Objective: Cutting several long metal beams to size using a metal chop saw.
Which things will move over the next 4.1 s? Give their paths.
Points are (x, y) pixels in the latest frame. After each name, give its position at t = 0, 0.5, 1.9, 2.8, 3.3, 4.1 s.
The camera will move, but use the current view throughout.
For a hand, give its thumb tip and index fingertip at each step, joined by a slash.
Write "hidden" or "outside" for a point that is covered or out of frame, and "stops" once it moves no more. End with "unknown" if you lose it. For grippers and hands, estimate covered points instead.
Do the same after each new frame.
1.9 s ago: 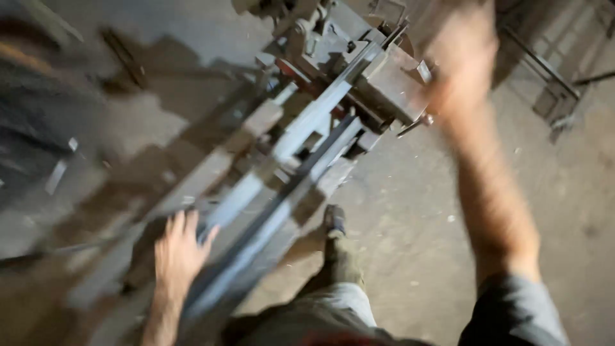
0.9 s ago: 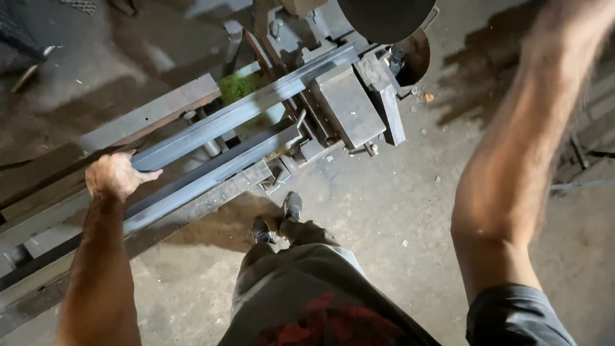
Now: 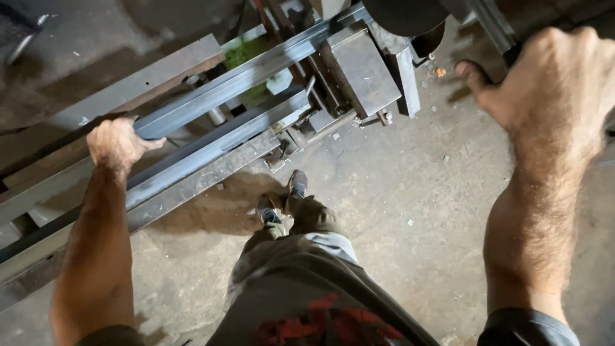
right hand: (468, 74)/(546, 85) (469, 71)/(525, 71) (447, 88)/(505, 71) (443, 94)/(498, 83) (442, 96)/(491, 93) (437, 101)/(485, 98)

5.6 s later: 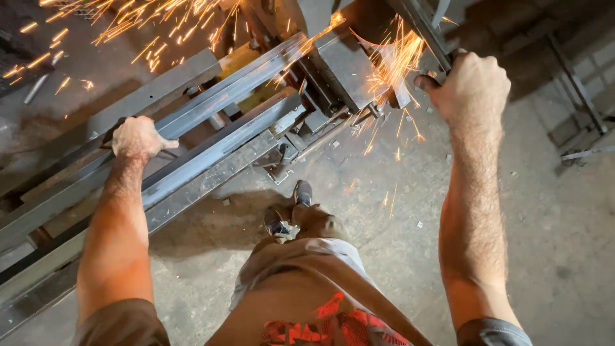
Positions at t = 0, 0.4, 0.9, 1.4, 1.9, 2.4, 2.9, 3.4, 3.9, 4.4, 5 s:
long grey steel angle beam: (173, 126) (175, 123) (179, 124) (205, 104) (203, 107) (199, 108) stops
left hand: (179, 147)/(151, 132) (180, 147)/(153, 134) (191, 143)/(165, 123) (208, 126)/(190, 107) (205, 129)/(185, 113) (207, 127)/(187, 109) (202, 128)/(186, 107) (203, 129)/(190, 109) (203, 128)/(191, 105) stops

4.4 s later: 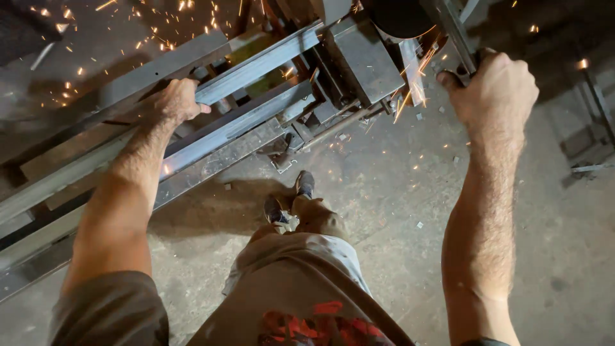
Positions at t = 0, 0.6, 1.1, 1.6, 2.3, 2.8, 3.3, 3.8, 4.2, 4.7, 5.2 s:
long grey steel angle beam: (207, 93) (206, 92) (212, 93) (208, 94) (208, 93) (125, 134) (81, 180) (105, 170) (79, 225) (112, 320) outside
chop saw head with lever handle: (402, 12) (400, 8) (402, 4) (403, 10) outside outside outside outside outside stops
left hand: (211, 113)/(198, 88) (211, 113)/(199, 85) (214, 114)/(203, 90) (212, 113)/(200, 89) (212, 113)/(194, 89) (125, 150)/(92, 132) outside outside outside outside outside
right hand: (439, 80)/(479, 73) (434, 84)/(470, 78) (435, 91)/(471, 83) (435, 86)/(473, 78) (482, 10)/outside outside (94, 188)/(87, 150) (81, 164)/(98, 144) (172, 179)/(191, 153) (294, 243)/(298, 223) unknown

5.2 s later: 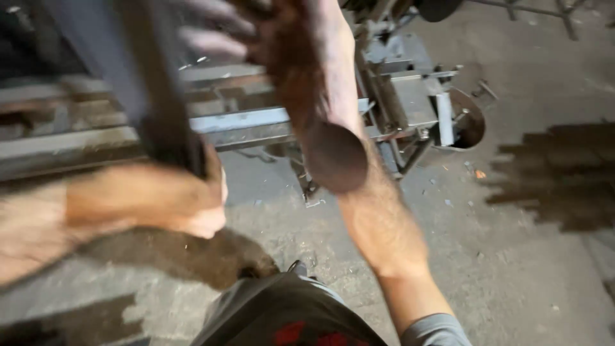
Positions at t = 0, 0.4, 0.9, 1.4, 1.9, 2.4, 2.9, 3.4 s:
long grey steel angle beam: (144, 86) (309, 152) (232, 130) (192, 113) (199, 109) (202, 113) (201, 111) (189, 108)
left hand: (198, 189)/(196, 154) (232, 207)/(236, 200) (100, 201)/(103, 171) (70, 161)/(78, 135) (68, 148)/(77, 124) (74, 156)/(80, 135) (78, 146)/(87, 126) (88, 140)/(94, 127)
right hand: (306, 32)/(278, 11) (375, 122)/(341, 111) (210, 99)/(224, 94) (181, 87)/(179, 94) (183, 84)/(177, 90) (187, 89)/(179, 94) (192, 93)/(182, 97) (186, 81)/(183, 105)

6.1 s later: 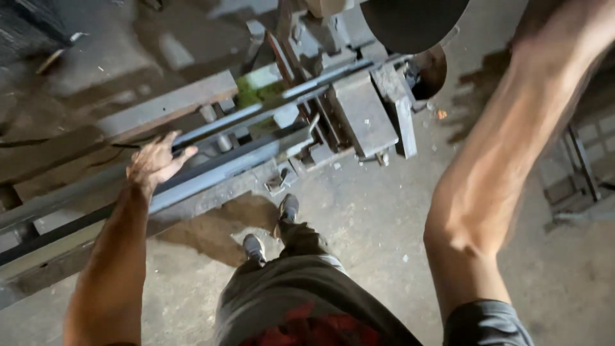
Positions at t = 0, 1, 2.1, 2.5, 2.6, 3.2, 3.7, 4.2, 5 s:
chop saw head with lever handle: (413, 19) (398, 86) (392, 98) (389, 102) (386, 102) (389, 104) stops
right hand: (614, 1)/(570, 13) (468, 126)/(506, 128) (451, 134)/(486, 113) (449, 138)/(478, 116) (450, 139)/(482, 117) (448, 141)/(479, 118) (447, 143)/(478, 121) (444, 145)/(473, 123) (441, 142)/(475, 129)

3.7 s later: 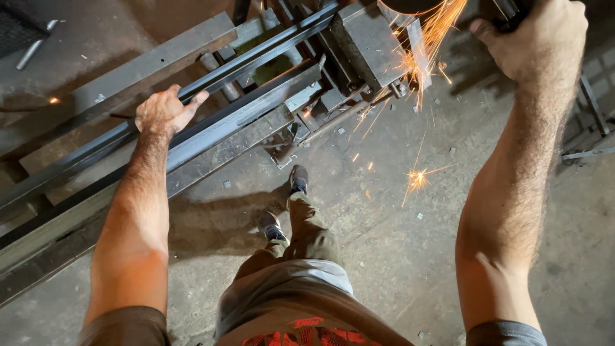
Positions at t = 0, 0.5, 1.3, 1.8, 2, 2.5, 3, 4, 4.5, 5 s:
left hand: (207, 96)/(179, 98) (207, 97)/(178, 99) (210, 98)/(177, 98) (211, 98)/(179, 98) (210, 98)/(179, 97) (208, 97)/(177, 94) (207, 99)/(174, 87) stops
right hand: (481, 36)/outside (477, 40)/(512, 2) (473, 39)/(512, 11) (471, 42)/(510, 19) (470, 43)/(510, 18) (469, 46)/(504, 15) (464, 48)/(494, 22) (460, 54)/(493, 30) (458, 56)/(491, 31) (455, 58)/(489, 32)

